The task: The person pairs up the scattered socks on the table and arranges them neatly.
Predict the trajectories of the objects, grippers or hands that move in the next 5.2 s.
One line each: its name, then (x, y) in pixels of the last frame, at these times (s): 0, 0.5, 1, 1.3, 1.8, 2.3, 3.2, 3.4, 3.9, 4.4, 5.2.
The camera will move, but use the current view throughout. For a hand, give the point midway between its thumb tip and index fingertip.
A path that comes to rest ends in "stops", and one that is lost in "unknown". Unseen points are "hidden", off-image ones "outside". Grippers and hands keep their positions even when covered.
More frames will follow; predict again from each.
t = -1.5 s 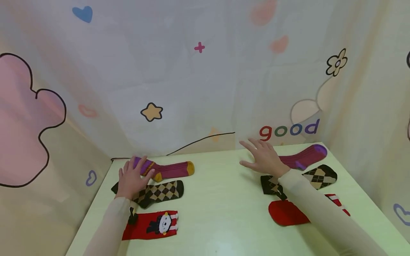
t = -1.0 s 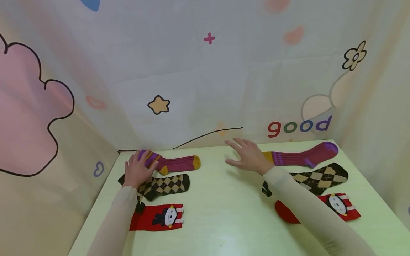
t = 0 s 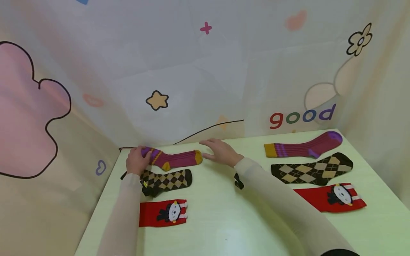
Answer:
purple sock with yellow heel and toe: (170, 161) (170, 161) (170, 161) (170, 161) (169, 161) (170, 160) (172, 156) (174, 154) (178, 152) (183, 153) (194, 154)
right hand: (204, 148) (198, 152) (195, 155) (196, 156) (197, 157) (197, 153) (197, 147) (200, 144) (207, 140) (214, 141) (228, 142)

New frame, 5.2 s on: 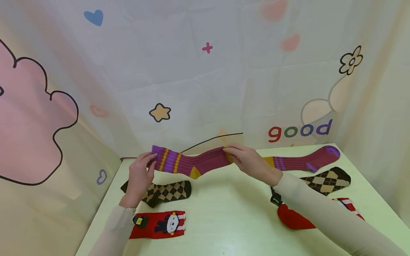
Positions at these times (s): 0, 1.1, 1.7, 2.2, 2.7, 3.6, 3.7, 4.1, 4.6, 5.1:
purple sock with yellow heel and toe: (193, 164) (212, 172) (220, 178) (223, 183) (226, 190) (230, 201) (230, 203) (234, 210) stops
left hand: (162, 156) (177, 164) (185, 170) (189, 175) (193, 182) (196, 191) (197, 193) (200, 197) (201, 200) (203, 199)
right hand: (227, 153) (247, 159) (256, 163) (259, 168) (260, 173) (265, 184) (265, 186) (266, 190) stops

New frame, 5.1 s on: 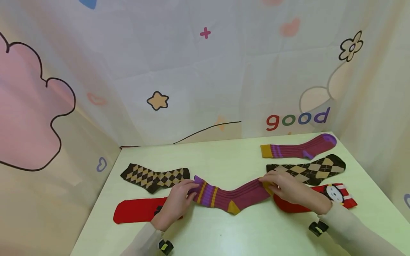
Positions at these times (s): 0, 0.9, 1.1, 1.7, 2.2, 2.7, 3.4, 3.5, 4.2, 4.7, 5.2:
left hand: (201, 186) (201, 187) (201, 188) (200, 189) (201, 190) (201, 190) (201, 190) (202, 190) (210, 180) (226, 166) (242, 154)
right hand: (262, 181) (260, 180) (260, 180) (260, 181) (261, 181) (261, 182) (261, 182) (261, 182) (263, 175) (271, 160) (279, 147)

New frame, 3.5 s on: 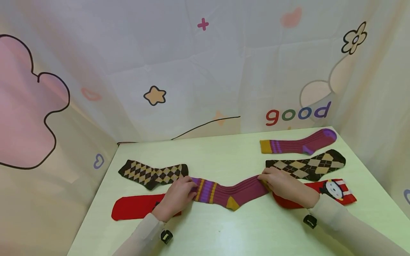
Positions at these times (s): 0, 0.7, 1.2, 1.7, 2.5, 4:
left hand: (201, 186) (209, 176) (225, 162) (241, 151) (261, 142) (272, 143)
right hand: (260, 178) (263, 171) (271, 157) (279, 143) (290, 130) (303, 137)

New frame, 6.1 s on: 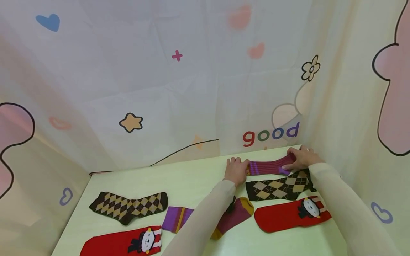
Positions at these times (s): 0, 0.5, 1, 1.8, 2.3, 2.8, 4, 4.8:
purple sock with yellow cuff: (277, 166) (278, 167) (277, 167) (276, 168) (273, 164) (271, 162) (267, 160) (262, 164)
left hand: (248, 164) (248, 163) (249, 161) (245, 160) (242, 159) (241, 157) (234, 157) (226, 162)
right hand: (282, 159) (281, 158) (287, 154) (294, 149) (293, 143) (293, 142) (293, 141) (289, 146)

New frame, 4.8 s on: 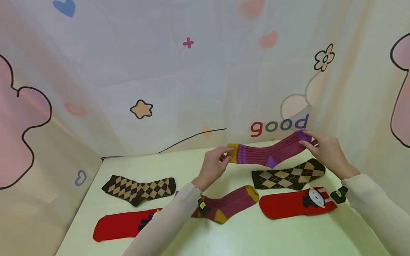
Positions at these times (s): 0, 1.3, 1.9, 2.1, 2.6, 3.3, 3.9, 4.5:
purple sock with yellow cuff: (270, 154) (253, 162) (244, 169) (241, 172) (231, 176) (222, 186) (218, 192) (217, 198)
left hand: (233, 152) (213, 159) (203, 165) (199, 166) (190, 170) (181, 179) (177, 185) (176, 191)
right hand: (297, 138) (283, 143) (277, 149) (275, 152) (269, 158) (260, 166) (255, 172) (254, 177)

